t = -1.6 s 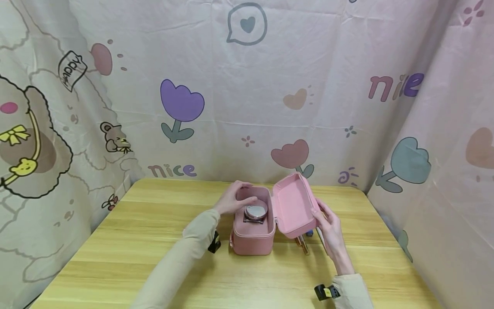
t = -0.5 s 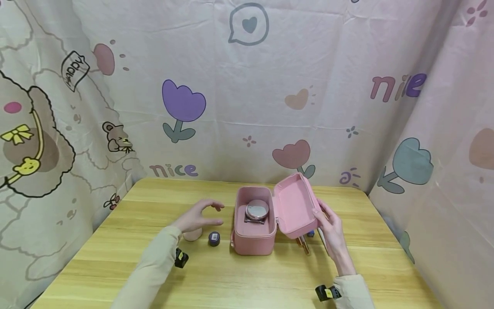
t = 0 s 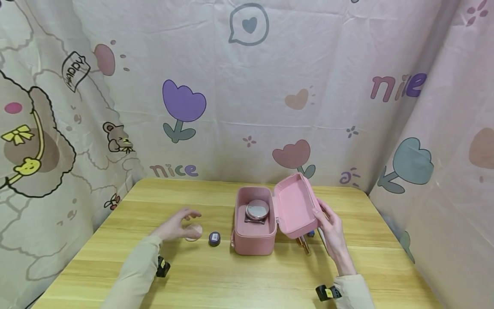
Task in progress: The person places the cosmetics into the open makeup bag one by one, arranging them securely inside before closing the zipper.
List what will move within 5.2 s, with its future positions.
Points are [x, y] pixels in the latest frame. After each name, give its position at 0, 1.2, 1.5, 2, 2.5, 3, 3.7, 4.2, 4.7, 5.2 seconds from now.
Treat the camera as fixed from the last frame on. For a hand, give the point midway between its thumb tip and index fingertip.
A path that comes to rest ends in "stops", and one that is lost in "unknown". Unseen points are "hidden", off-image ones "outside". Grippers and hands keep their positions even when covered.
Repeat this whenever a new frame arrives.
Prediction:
round peach powder puff: [194, 232] [194, 232] [195, 229] [202, 221] [215, 211] [230, 202] [245, 196] [254, 195] [258, 195] [260, 196]
left hand: [193, 228] [190, 236] [190, 233] [197, 224] [209, 213] [224, 204] [241, 199] [248, 197] [253, 197] [255, 199]

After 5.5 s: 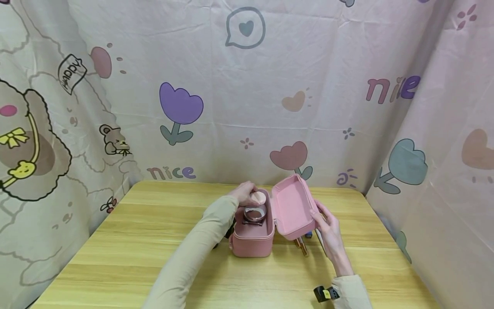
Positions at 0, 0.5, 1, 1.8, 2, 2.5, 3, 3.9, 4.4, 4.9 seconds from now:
round peach powder puff: [258, 198] [257, 209] stops
small purple jar: [213, 241] [213, 241] [213, 241] [213, 241] [213, 241] [213, 241] [214, 238] [218, 217] [224, 209] [241, 203]
left hand: [253, 201] [251, 200] [239, 192] [211, 229] [208, 238] [207, 245] [208, 241] [213, 220] [220, 211] [238, 206]

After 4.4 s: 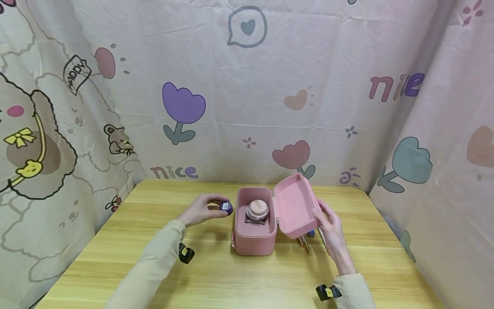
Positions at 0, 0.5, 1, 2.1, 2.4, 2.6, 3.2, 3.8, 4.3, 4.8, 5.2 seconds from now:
small purple jar: [226, 208] [243, 202] [256, 203] [266, 220] [266, 222] [264, 226] [260, 227] stops
left hand: [222, 210] [240, 205] [253, 207] [260, 223] [261, 225] [261, 224] [259, 217] [250, 197] [234, 188] [234, 191] [233, 193]

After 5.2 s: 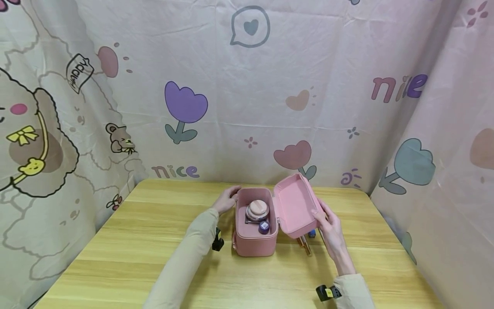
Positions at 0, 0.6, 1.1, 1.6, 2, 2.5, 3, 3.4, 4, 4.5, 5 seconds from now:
pink makeup bag: [264, 225] [263, 225] [263, 225] [262, 224] [261, 224] [260, 224] [259, 224] [257, 224] stops
left hand: [234, 193] [231, 195] [229, 197] [228, 198] [224, 203] [222, 206] [219, 210] [219, 211] [218, 212] stops
right hand: [311, 205] [313, 204] [311, 202] [309, 196] [307, 192] [305, 187] [299, 182] [295, 180] [300, 199] [278, 227] [276, 226]

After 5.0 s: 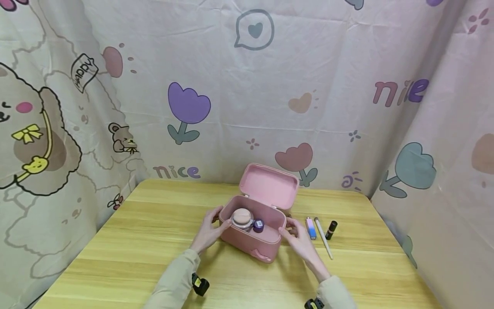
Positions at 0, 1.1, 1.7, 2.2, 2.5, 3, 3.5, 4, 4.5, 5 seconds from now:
left hand: [220, 216] [224, 220] [227, 221] [229, 224] [229, 223] [215, 204] [216, 193] [219, 191] [219, 194] [216, 196]

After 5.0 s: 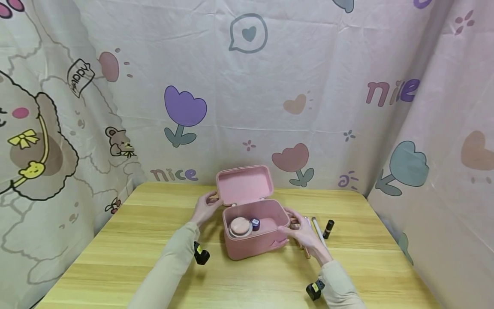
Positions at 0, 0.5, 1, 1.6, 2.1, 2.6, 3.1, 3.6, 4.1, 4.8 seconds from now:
left hand: [213, 198] [212, 202] [209, 206] [207, 209] [207, 213] [201, 207] [201, 193] [203, 195] [200, 200] [199, 206]

